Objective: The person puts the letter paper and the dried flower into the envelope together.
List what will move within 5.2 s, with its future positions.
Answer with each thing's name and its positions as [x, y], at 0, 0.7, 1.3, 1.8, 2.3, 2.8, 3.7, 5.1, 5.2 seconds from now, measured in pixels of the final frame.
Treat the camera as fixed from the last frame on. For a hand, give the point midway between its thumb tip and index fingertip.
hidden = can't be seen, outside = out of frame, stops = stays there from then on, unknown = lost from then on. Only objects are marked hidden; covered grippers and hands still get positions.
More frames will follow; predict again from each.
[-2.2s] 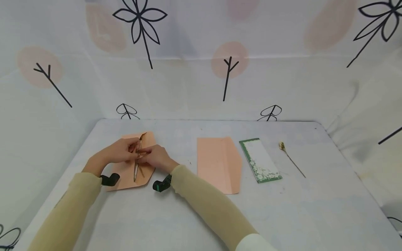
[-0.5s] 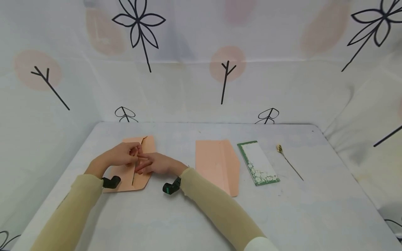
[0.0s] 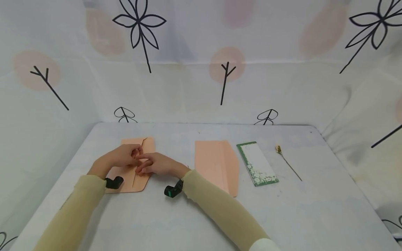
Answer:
left hand: [146, 160] [147, 160] [148, 160] [147, 160] [148, 160] [148, 160] [147, 160] [205, 163] [208, 163]
right hand: [144, 165] [150, 164] [164, 161] [186, 161] [216, 155] [235, 158] [236, 178] stops

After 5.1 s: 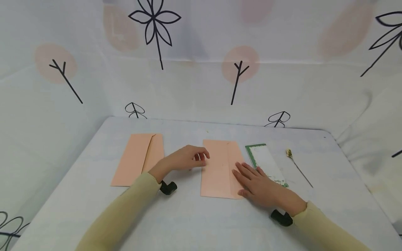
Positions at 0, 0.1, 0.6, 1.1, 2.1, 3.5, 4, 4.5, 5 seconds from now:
left hand: [213, 163] [216, 163] [227, 165] [234, 170] [234, 166] [234, 170] stops
right hand: [242, 182] [242, 182] [242, 182] [242, 182] [242, 182] [264, 162] [276, 156] [274, 162] [273, 162]

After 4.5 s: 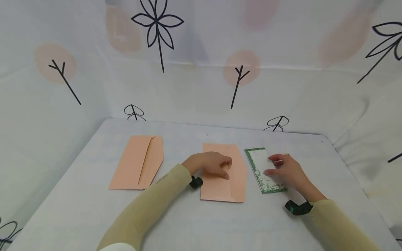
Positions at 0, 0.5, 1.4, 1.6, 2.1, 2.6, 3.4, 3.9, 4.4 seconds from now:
green-bordered letter paper: [265, 170] [264, 170] [264, 170] [265, 171] [268, 172] [272, 168] [263, 157] [254, 160] [246, 168]
right hand: [273, 166] [272, 167] [275, 168] [277, 168] [280, 167] [284, 163] [279, 154] [270, 159] [261, 167]

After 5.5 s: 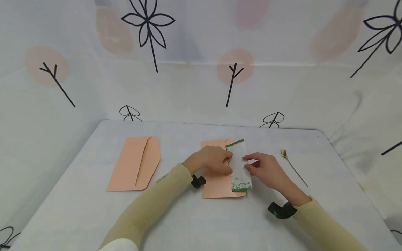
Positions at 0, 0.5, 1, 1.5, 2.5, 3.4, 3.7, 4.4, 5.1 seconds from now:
right hand: [250, 164] [246, 165] [241, 167] [242, 165] [242, 166] [239, 173] [238, 173] [250, 170] [285, 164]

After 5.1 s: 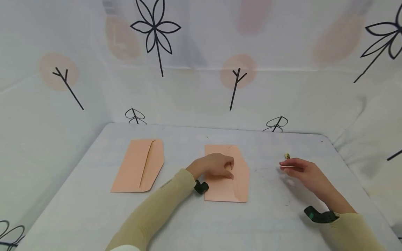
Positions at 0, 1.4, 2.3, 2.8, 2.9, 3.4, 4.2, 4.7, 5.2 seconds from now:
dried flower with thin stem: [291, 165] [291, 165] [295, 172] [292, 172] [292, 172] [295, 169] [290, 166] [275, 166] [256, 167]
right hand: [288, 168] [308, 172] [306, 176] [303, 177] [303, 177] [305, 176] [296, 171] [281, 171] [262, 174]

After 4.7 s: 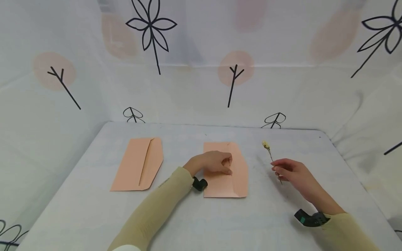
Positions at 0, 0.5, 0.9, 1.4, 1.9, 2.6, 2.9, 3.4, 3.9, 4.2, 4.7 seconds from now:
dried flower with thin stem: [273, 162] [255, 164] [247, 162] [238, 163] [234, 166] [233, 167] [233, 167] [233, 168] [232, 169] [232, 172] hidden
right hand: [279, 166] [261, 170] [251, 168] [244, 165] [241, 168] [239, 169] [240, 169] [240, 170] [238, 170] [236, 170] [234, 170]

